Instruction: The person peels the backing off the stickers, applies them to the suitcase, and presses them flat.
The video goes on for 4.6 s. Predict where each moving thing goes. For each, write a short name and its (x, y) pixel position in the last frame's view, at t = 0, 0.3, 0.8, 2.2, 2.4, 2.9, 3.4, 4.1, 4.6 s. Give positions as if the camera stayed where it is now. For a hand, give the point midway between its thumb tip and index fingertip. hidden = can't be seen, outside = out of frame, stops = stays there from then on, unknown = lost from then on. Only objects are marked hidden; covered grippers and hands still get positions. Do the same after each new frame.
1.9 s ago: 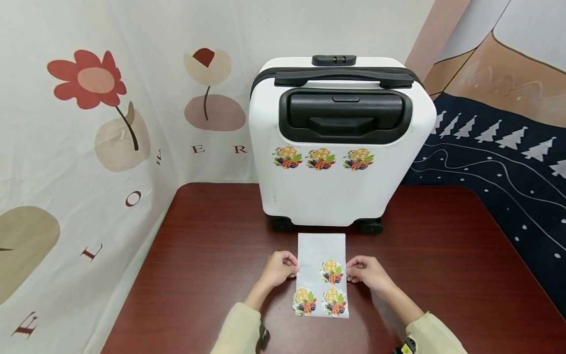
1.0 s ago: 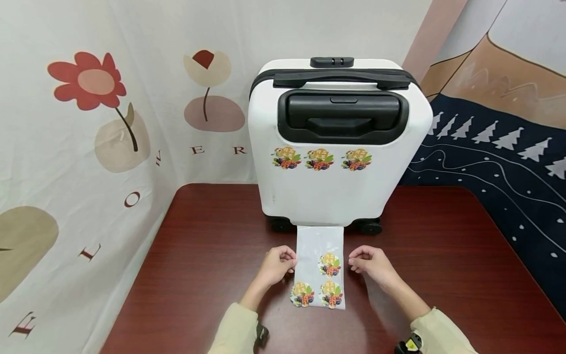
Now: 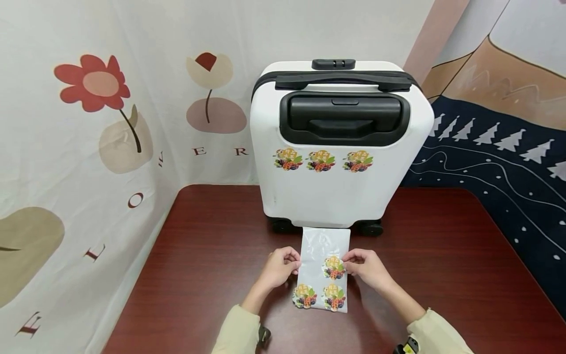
colorful fruit sticker: (334, 267) (334, 267) (334, 268) (332, 262) (331, 260) (325, 256) (322, 252) (318, 239) (312, 225)
left hand: (293, 263) (293, 263) (292, 265) (288, 268) (293, 262) (302, 253) (302, 254) (299, 240) (291, 226)
right hand: (335, 264) (335, 265) (335, 265) (336, 263) (335, 260) (327, 253) (323, 249) (321, 236) (315, 222)

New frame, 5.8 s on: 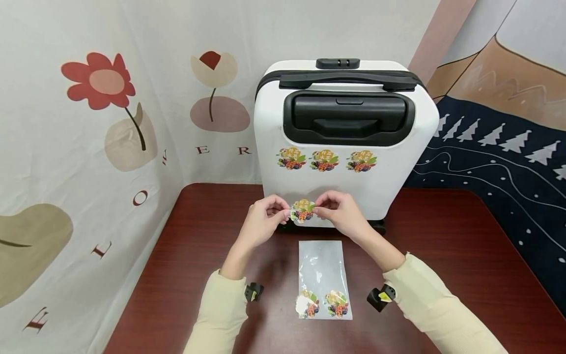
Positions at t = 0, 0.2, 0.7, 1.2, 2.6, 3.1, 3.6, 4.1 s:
colorful fruit sticker: (303, 209) (300, 206) (293, 193) (291, 187) (289, 181) stops
left hand: (282, 211) (279, 208) (272, 194) (269, 188) (268, 181) stops
right hand: (307, 210) (304, 207) (297, 196) (295, 188) (292, 182) (292, 181) stops

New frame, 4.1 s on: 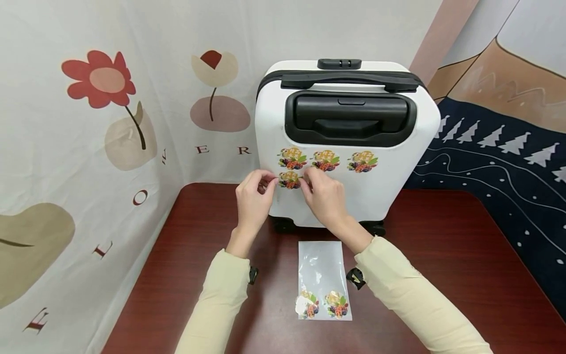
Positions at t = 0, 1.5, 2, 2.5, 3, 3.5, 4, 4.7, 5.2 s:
left hand: (268, 178) (268, 185) (269, 186) (270, 186) (272, 189) (273, 191) (273, 192) (274, 192) (274, 199)
right hand: (294, 178) (283, 193) (283, 184) (286, 194) (291, 185) (295, 197) (294, 189) (298, 192) (302, 195)

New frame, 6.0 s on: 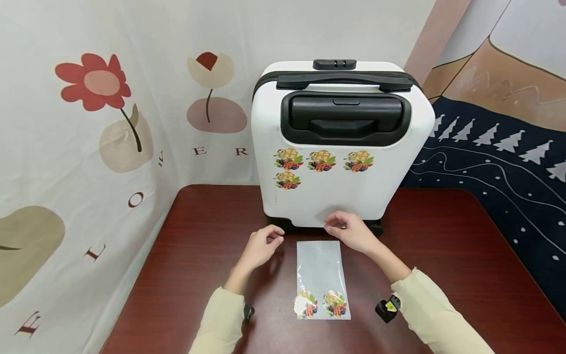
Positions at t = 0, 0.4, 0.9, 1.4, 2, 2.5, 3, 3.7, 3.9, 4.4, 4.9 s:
glossy sticker backing sheet: (321, 279) (321, 279) (321, 279) (321, 279) (319, 280) (320, 280) (319, 277) (318, 275) (318, 274) (320, 274) (322, 268)
left hand: (276, 237) (279, 257) (285, 269) (289, 271) (288, 272) (288, 270) (287, 267) stops
right hand: (317, 226) (330, 250) (339, 268) (339, 271) (336, 272) (336, 272) (337, 270) (335, 270) (336, 271) (336, 274) (338, 269)

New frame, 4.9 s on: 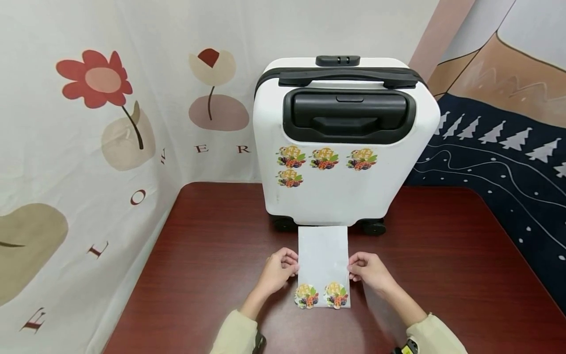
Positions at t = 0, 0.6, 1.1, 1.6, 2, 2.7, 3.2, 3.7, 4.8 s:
colorful fruit sticker: (306, 296) (308, 287) (308, 287) (307, 287) (308, 284) (310, 284) (311, 286) (312, 289) (318, 279)
left hand: (291, 263) (293, 270) (293, 271) (293, 270) (296, 268) (300, 268) (300, 269) (298, 270) (286, 281)
right hand: (340, 268) (343, 261) (343, 261) (342, 259) (323, 271) (313, 282) (314, 284) (314, 285) (322, 279)

